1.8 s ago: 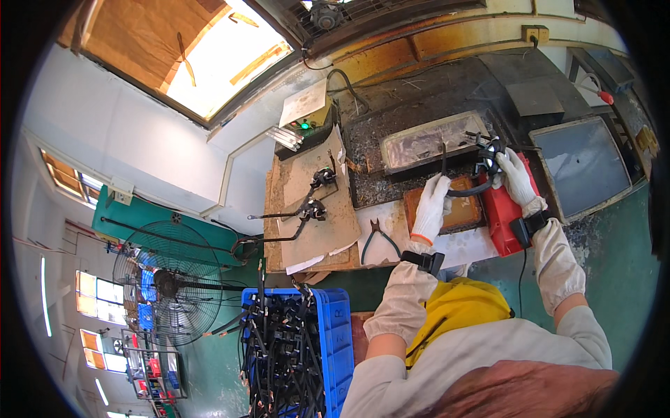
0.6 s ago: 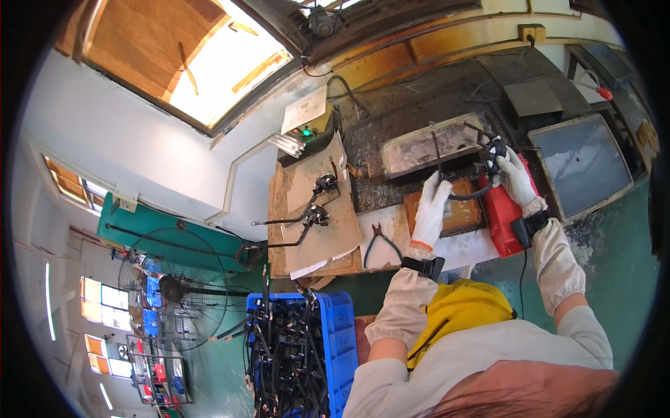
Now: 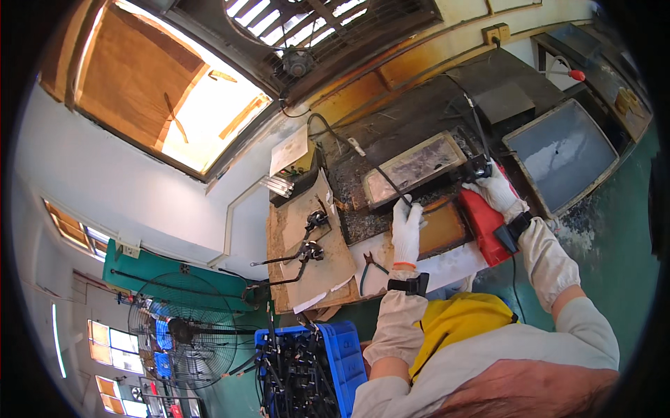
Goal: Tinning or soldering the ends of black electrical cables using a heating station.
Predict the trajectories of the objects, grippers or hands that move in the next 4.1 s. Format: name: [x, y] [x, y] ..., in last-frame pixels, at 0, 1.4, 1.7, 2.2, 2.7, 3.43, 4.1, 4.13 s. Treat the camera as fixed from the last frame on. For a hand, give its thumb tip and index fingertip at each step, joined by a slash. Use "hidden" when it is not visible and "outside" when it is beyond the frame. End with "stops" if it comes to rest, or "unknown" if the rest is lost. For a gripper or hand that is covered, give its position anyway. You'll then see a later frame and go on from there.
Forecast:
black cable assembly with relay block: [476, 169] [372, 219] [338, 245] [334, 242] [332, 239] [327, 240] [321, 239] [319, 240]
left hand: [417, 205]/[409, 196] [365, 223]/[362, 225] [333, 250]/[329, 251] [329, 246]/[325, 247] [331, 244]/[321, 246] [341, 232]/[331, 245] [334, 241]/[324, 245] [335, 242]/[326, 246]
right hand: [477, 180]/[476, 154] [476, 169]/[469, 159] [478, 167]/[470, 158] [484, 165]/[475, 156] stops

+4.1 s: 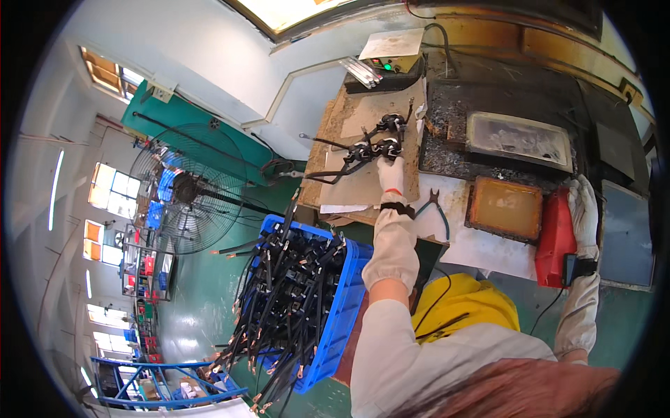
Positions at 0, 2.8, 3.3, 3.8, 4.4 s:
left hand: [403, 159]/[389, 157] [244, 297]/[248, 297] [249, 262]/[247, 261] [164, 384]/[142, 353] [183, 392]/[173, 363]

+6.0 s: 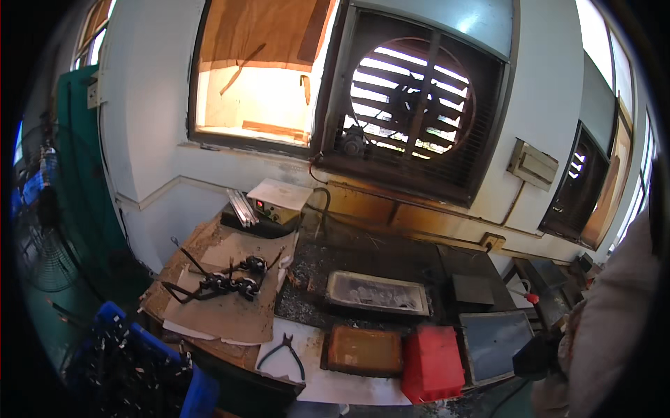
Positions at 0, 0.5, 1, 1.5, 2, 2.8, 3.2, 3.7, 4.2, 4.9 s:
black cable assembly with relay block: hidden hidden hidden hidden hidden [99, 342] [49, 306] [201, 400] outside [391, 390]
right hand: [519, 166]/[523, 133] [552, 180]/[555, 144] [495, 343]/[497, 289] [396, 389]/[386, 379] [372, 391]/[367, 381] [379, 400]/[373, 394] [378, 401]/[372, 394] outside/[283, 406] [358, 393]/[331, 394] [373, 402]/[382, 385]

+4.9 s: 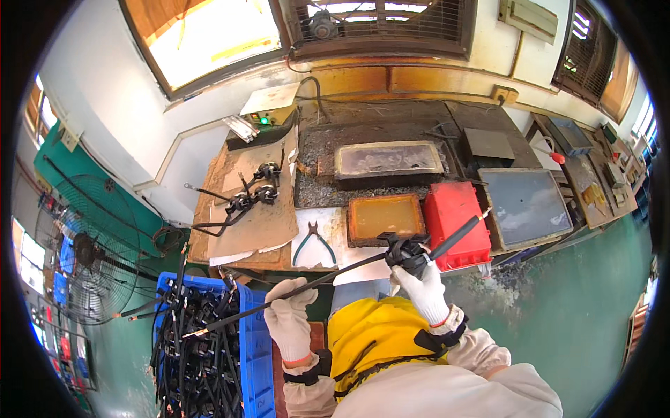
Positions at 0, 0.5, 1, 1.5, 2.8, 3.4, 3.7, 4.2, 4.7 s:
black cable assembly with relay block: [406, 254] [436, 258] [428, 271] [424, 266] [433, 193] [435, 185] [434, 189] stops
left hand: [279, 302]/[292, 284] [356, 280]/[368, 298] [361, 268]/[366, 264] [362, 267]/[370, 265] [388, 204]/[371, 190] [388, 193]/[377, 187] [385, 193]/[377, 189] [382, 192]/[374, 188] [378, 190]/[373, 188]
right hand: [395, 271]/[402, 251] [443, 266]/[446, 237] [437, 267]/[431, 255] [432, 262]/[426, 259] [445, 184]/[438, 176] stops

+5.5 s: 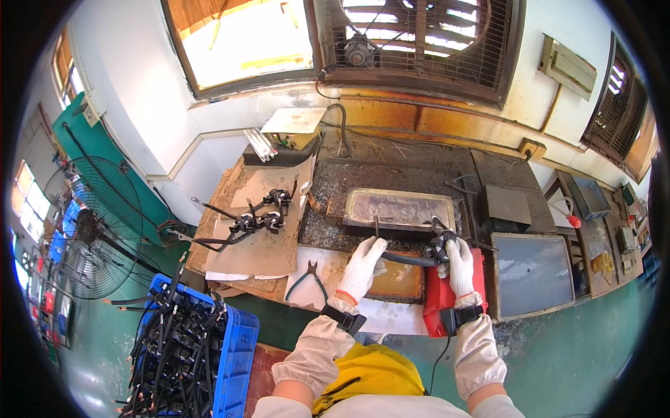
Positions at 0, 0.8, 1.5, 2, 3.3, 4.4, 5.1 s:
black cable assembly with relay block: [441, 251] [440, 251] [439, 251] [439, 250] [444, 246] [454, 245] [376, 226]
left hand: [380, 242]/[379, 238] [380, 243]/[378, 240] [380, 243]/[378, 240] [380, 243]/[379, 240] [388, 248]/[385, 237] [443, 247]/[433, 235] [367, 231]/[357, 228]
right hand: [450, 241]/[447, 239] [450, 242]/[447, 239] [450, 242]/[447, 240] [450, 242]/[446, 240] [453, 248]/[452, 236] [452, 252]/[463, 235] [451, 245]/[451, 233]

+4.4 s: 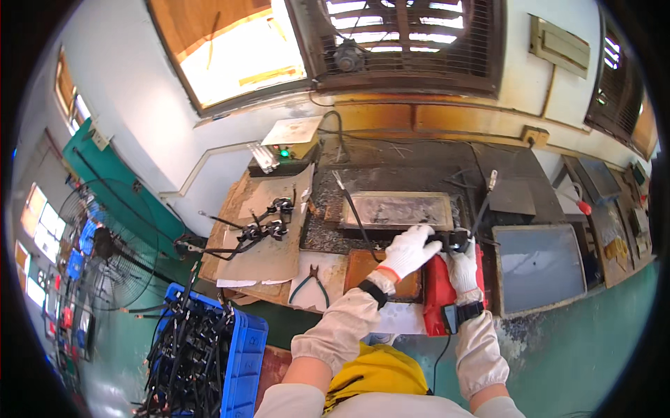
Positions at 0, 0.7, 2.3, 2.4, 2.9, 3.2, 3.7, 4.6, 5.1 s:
black cable assembly with relay block: [450, 241] [368, 228] [269, 245] [269, 245] [268, 247] [271, 247] [268, 242] [263, 247] [263, 247]
left hand: [437, 244]/[427, 232] [359, 233]/[351, 230] [262, 246]/[257, 241] [262, 245]/[255, 240] [276, 245]/[264, 247] [278, 252]/[268, 250] [272, 250]/[265, 247] [207, 293]/[212, 287] [169, 315]/[170, 313]
right hand: [450, 248]/[460, 230] [447, 241]/[447, 229] [460, 239]/[455, 231] [460, 239]/[456, 231] [463, 238]/[457, 229] stops

